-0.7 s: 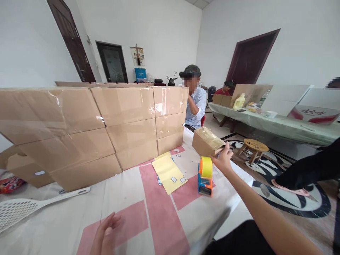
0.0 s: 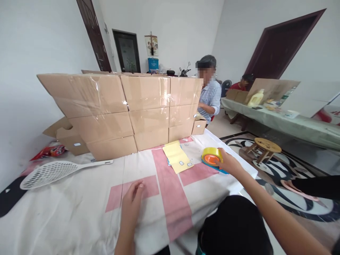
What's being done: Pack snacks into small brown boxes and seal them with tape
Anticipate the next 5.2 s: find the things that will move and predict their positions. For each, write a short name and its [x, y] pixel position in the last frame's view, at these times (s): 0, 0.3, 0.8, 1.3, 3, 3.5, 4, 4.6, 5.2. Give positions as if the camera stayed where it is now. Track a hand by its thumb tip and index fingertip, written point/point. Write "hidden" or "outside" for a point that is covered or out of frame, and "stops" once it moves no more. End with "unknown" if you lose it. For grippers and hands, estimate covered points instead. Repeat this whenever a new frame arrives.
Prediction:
small brown box with flaps: [74, 140] [74, 140] [74, 140] hidden [134, 178] [123, 182] stops
tape dispenser with yellow roll: [214, 159] [209, 151] stops
red snack packet: [50, 152] [50, 152] [50, 152] [50, 152] [50, 152] [49, 150] [57, 151] [77, 154] [85, 142]
left hand: [142, 184]/[143, 182] [141, 185]/[143, 182] [73, 170]/[74, 166] unknown
right hand: [212, 159]/[216, 150] [203, 148]/[215, 146] [187, 161]/[193, 155] [176, 167]/[176, 163] [158, 199]/[159, 176] unknown

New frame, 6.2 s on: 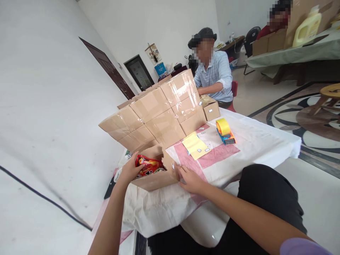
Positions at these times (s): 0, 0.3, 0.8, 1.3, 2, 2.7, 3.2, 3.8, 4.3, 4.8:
small brown box with flaps: [155, 172] [155, 172] [155, 172] [155, 172] [155, 172] [155, 172] [155, 172] [158, 166] [162, 164] [167, 163]
red snack packet: [149, 166] [146, 164] [129, 154] [173, 164] [169, 166] [131, 145] [146, 155] [160, 165] [160, 165] hidden
left hand: [145, 164]/[141, 155] [139, 159]/[136, 158] [112, 153]/[105, 155] [143, 160]/[137, 156] [169, 166]/[151, 155] [124, 146]/[121, 142] unknown
right hand: [181, 183]/[175, 168] [181, 184]/[175, 168] [177, 168]/[175, 163] [189, 165]/[182, 161] [186, 177]/[183, 171] [187, 177]/[181, 172] [190, 173]/[185, 168] [181, 176]/[174, 159] [178, 168]/[174, 158] [175, 158]/[176, 142]

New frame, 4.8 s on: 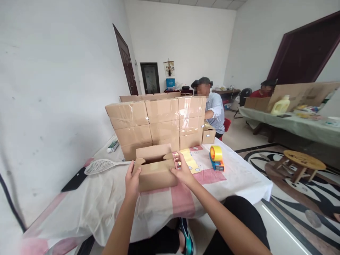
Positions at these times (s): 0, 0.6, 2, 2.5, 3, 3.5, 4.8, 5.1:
small brown box with flaps: [156, 171] [153, 173] [159, 169] [163, 166] stops
tape dispenser with yellow roll: [217, 157] [217, 157] [211, 159] [209, 166] [205, 170] [208, 173] stops
left hand: [140, 166]/[133, 161] [140, 166]/[142, 164] [158, 168]/[156, 162] [209, 182]/[209, 172] [203, 185]/[207, 179] [204, 184]/[207, 185] [207, 183]/[201, 182] [208, 187]/[202, 187]
right hand: [170, 167]/[175, 152] [167, 167]/[164, 161] [212, 152]/[213, 155] [212, 157]/[211, 161] [209, 158]/[209, 166] [215, 160]/[211, 167] [217, 163]/[214, 169] [217, 163]/[216, 171]

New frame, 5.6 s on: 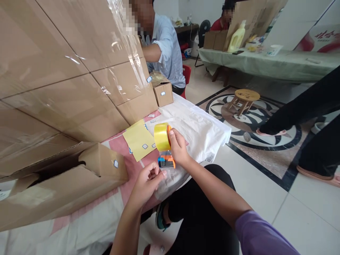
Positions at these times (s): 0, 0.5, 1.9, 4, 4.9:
tape dispenser with yellow roll: [164, 144] [160, 144] [155, 155] hidden [155, 149]
strip of clear tape: hidden [163, 178] hidden [168, 182] [159, 186]
left hand: [165, 170]/[155, 176] [164, 184]/[152, 193] [135, 177]/[116, 145] [169, 186]/[166, 195] [164, 188]/[157, 176]
right hand: [171, 130]/[171, 141] [169, 127]/[170, 138] [165, 134]/[165, 147] unknown

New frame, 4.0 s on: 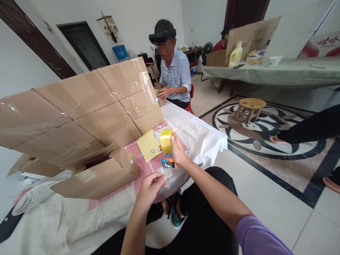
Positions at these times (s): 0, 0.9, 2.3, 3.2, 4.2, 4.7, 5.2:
tape dispenser with yellow roll: hidden [158, 150] [144, 165] [146, 164] [151, 161] [151, 162] [154, 164]
strip of clear tape: [166, 174] [160, 177] [147, 187] [146, 191] [154, 185] [156, 190] [160, 190]
left hand: [167, 176]/[165, 184] [164, 179]/[161, 173] [147, 191]/[154, 191] [142, 188]/[152, 186] [156, 181]/[159, 182] [156, 180]/[161, 180] [162, 181]/[161, 194]

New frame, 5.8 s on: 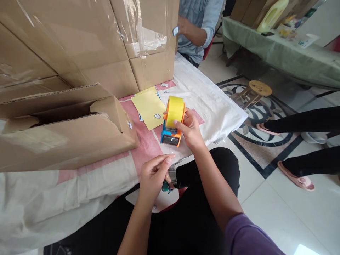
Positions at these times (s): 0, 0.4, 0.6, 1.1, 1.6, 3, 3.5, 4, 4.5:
small brown box with flaps: [72, 133] [72, 133] [72, 133] [72, 133] [72, 133] [87, 143] [87, 144] [88, 144] [89, 142]
tape dispenser with yellow roll: [174, 120] [178, 114] [179, 111] stops
strip of clear tape: [171, 172] [161, 174] [152, 165] [129, 167] [109, 182] [35, 118] [52, 124] [52, 124] [57, 121]
left hand: [170, 157]/[174, 155] [157, 160]/[162, 156] [140, 160]/[150, 151] [118, 173]/[133, 155] [78, 183]/[85, 159] [25, 138]/[42, 116] [51, 136]/[26, 111] [55, 136]/[22, 109] [58, 136]/[27, 109]
right hand: [174, 119]/[177, 112] [176, 117]/[178, 109] [189, 112]/[193, 110] [114, 165]/[128, 167] [128, 197]/[130, 204] [31, 105]/[20, 123] [60, 110]/[54, 118] [46, 108]/[58, 115] [43, 107]/[61, 115]

